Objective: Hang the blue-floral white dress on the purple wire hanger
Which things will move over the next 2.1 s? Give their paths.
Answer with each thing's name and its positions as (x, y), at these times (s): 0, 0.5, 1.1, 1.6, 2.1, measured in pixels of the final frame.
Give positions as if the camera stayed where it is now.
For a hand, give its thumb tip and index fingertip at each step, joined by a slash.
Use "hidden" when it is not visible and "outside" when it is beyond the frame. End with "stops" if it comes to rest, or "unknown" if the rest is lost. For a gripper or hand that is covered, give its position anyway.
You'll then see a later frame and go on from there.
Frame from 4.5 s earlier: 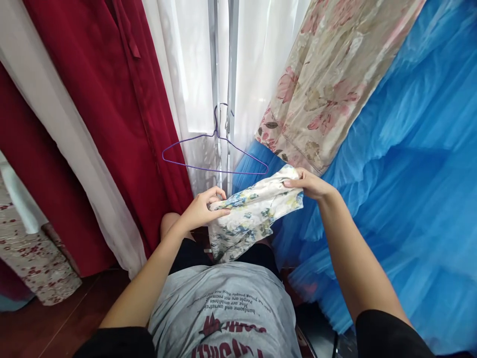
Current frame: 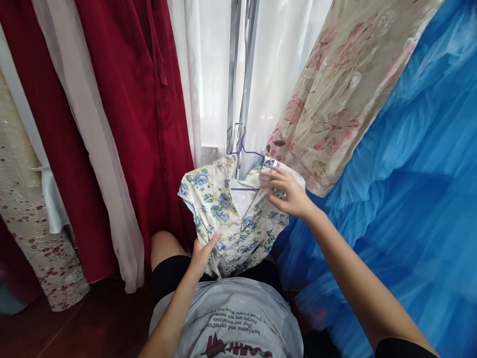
blue-floral white dress: (233, 219) (237, 214) (241, 212) (235, 207) (239, 216)
left hand: (219, 234)/(216, 226) (223, 239)/(221, 232) (246, 234)/(241, 224) (249, 238)/(253, 237) (241, 167)/(243, 167)
right hand: (269, 196)/(260, 188) (241, 219)/(242, 231) (249, 229)/(245, 234) (251, 168)/(250, 173) (247, 170)/(244, 175)

